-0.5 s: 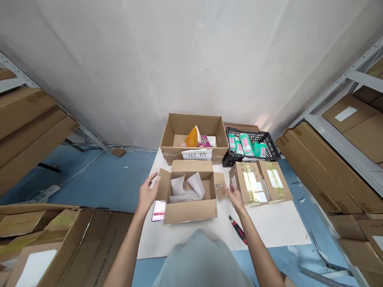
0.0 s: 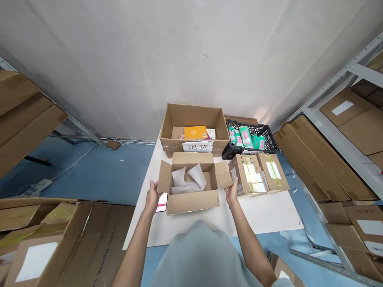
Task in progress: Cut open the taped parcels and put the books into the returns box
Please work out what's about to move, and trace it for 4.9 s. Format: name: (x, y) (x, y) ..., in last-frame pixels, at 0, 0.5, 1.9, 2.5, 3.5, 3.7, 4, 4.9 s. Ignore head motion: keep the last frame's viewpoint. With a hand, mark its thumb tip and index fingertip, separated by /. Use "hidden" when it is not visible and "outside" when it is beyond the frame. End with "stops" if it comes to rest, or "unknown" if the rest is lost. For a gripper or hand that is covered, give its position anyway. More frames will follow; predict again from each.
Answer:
open cardboard box with white foam wrap: (193, 183) (184, 188) outside outside stops
long taped parcel: (248, 175) (248, 175) (248, 175) (248, 175) (245, 174) (244, 174) (221, 183) (206, 204)
left hand: (152, 180)/(164, 179) (166, 182)/(172, 181) outside/(354, 279) (315, 255)/(299, 250) (214, 208)/(212, 204) (204, 202)/(204, 198) (197, 201)/(189, 184) (195, 223)/(185, 205)
right hand: (234, 177)/(226, 176) (220, 175)/(219, 171) outside (341, 284)/(322, 273) unknown

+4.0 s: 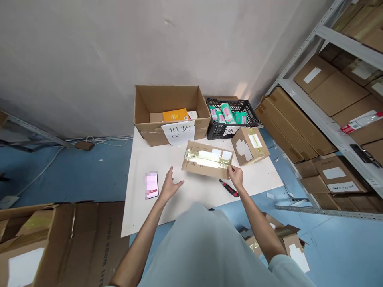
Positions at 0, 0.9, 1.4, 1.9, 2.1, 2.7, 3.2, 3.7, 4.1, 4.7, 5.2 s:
long taped parcel: (207, 160) (196, 182) (202, 188) (201, 189) (201, 188) (200, 180) (202, 176) (209, 172) (199, 177) (187, 177) (203, 187)
left hand: (185, 179)/(175, 166) (186, 199)/(175, 187) (180, 183)/(173, 184) (181, 208)/(180, 204) (185, 209)/(182, 204) (179, 187)/(175, 185) (188, 190)/(179, 183) (209, 190)/(203, 176) (184, 190)/(180, 185) (166, 187)/(163, 189) (183, 198)/(177, 200)
right hand: (229, 166)/(231, 174) (216, 191)/(216, 177) (220, 171)/(220, 174) (224, 193)/(221, 191) (224, 197)/(221, 193) (221, 173)/(222, 179) (224, 174)/(223, 172) (233, 171)/(232, 171) (219, 173)/(219, 172) (202, 171)/(205, 173) (226, 184)/(226, 188)

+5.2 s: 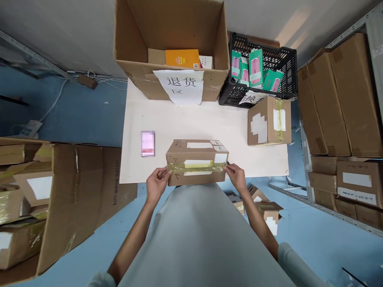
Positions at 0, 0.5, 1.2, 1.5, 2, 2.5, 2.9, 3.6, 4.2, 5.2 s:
long taped parcel: (197, 163) (196, 152) (193, 150) (190, 151) (197, 156) (204, 153) (204, 153) (189, 152) (187, 154) (186, 156)
square taped parcel: (269, 120) (269, 120) (269, 120) (269, 120) (271, 123) (265, 123) (255, 121) stops
red and black utility knife: (230, 168) (230, 168) (230, 168) (230, 168) (230, 168) (230, 168) (230, 168) (225, 158) (183, 155) (179, 153)
left hand: (172, 169)/(168, 169) (171, 153)/(169, 153) (166, 146)/(166, 147) (161, 147)/(159, 149) (220, 143)/(215, 131) (266, 151)/(263, 141) (259, 153)/(256, 143) (165, 155)/(161, 147) (165, 155)/(168, 150) (164, 156)/(168, 150)
right hand: (224, 165)/(223, 168) (222, 149)/(222, 154) (222, 146)/(222, 151) (217, 146)/(217, 151) (271, 142)/(274, 139) (279, 140)/(276, 139) (269, 140)/(269, 138) (225, 164)/(225, 159) (184, 157)/(184, 152) (183, 156)/(182, 154)

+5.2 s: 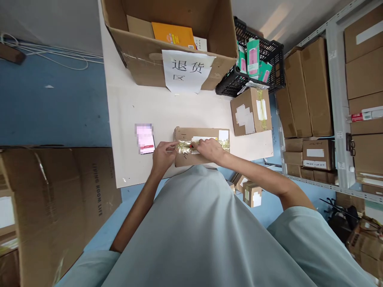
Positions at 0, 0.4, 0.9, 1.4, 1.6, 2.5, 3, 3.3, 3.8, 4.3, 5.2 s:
long taped parcel: (202, 147) (203, 146) (208, 145) (214, 144) (215, 143) (214, 143) (214, 143) (215, 143) (221, 142) (214, 144) (215, 145)
red and black utility knife: (196, 144) (229, 146) (232, 146) (235, 146) (237, 147) (237, 147) (236, 148) (234, 148) (240, 152) (237, 145) (238, 150)
left hand: (176, 149)/(178, 143) (178, 148)/(179, 142) (193, 144)/(186, 135) (206, 144)/(199, 132) (208, 144)/(201, 132) (207, 144)/(200, 133) (208, 144)/(201, 132) (208, 145)/(202, 132) (228, 144)/(231, 135) (232, 145)/(235, 139) (231, 145)/(234, 140)
right hand: (200, 146)/(196, 145) (238, 146)/(231, 144) (240, 147)/(233, 146) (248, 151)/(240, 149) (253, 151)/(243, 149) (251, 151)/(238, 145) (248, 149)/(237, 146) (240, 148)/(234, 147) (244, 155)/(240, 145) (242, 152)/(239, 143) (243, 160)/(239, 149)

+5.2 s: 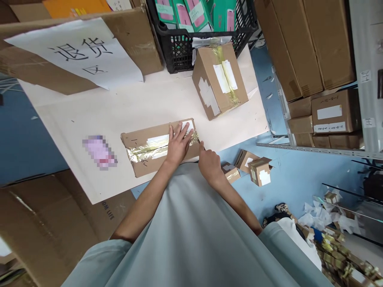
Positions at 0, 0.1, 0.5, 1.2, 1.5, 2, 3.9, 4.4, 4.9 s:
long taped parcel: (160, 147) (160, 147) (164, 147) (174, 133) (169, 133) (167, 135) (170, 134) (155, 144) (165, 139)
red and black utility knife: (200, 143) (200, 144) (205, 153) (185, 142) (159, 161) (150, 157) hidden (203, 125) (199, 121)
left hand: (191, 138)/(195, 130) (191, 139)/(195, 130) (159, 136)/(154, 121) (144, 144)/(141, 138) (143, 145)/(141, 139) (142, 146)/(141, 140) (136, 137)/(125, 129) (133, 161)/(115, 152) (155, 150)/(153, 142)
right hand: (205, 156)/(202, 141) (206, 156)/(202, 142) (207, 156)/(207, 146) (185, 147)/(182, 129) (159, 167)/(156, 153) (155, 163)/(153, 151) unknown

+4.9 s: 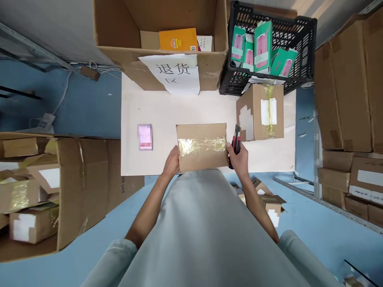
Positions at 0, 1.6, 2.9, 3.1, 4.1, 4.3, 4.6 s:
long taped parcel: (202, 147) (194, 150) (191, 148) (192, 148) (202, 150) stops
red and black utility knife: (236, 143) hidden (197, 147) (228, 144) (239, 153) (244, 153) (243, 157)
left hand: (189, 152)/(189, 145) (165, 152)/(170, 148) (166, 152)/(168, 142) (167, 152)/(169, 142) (224, 150)/(231, 138) stops

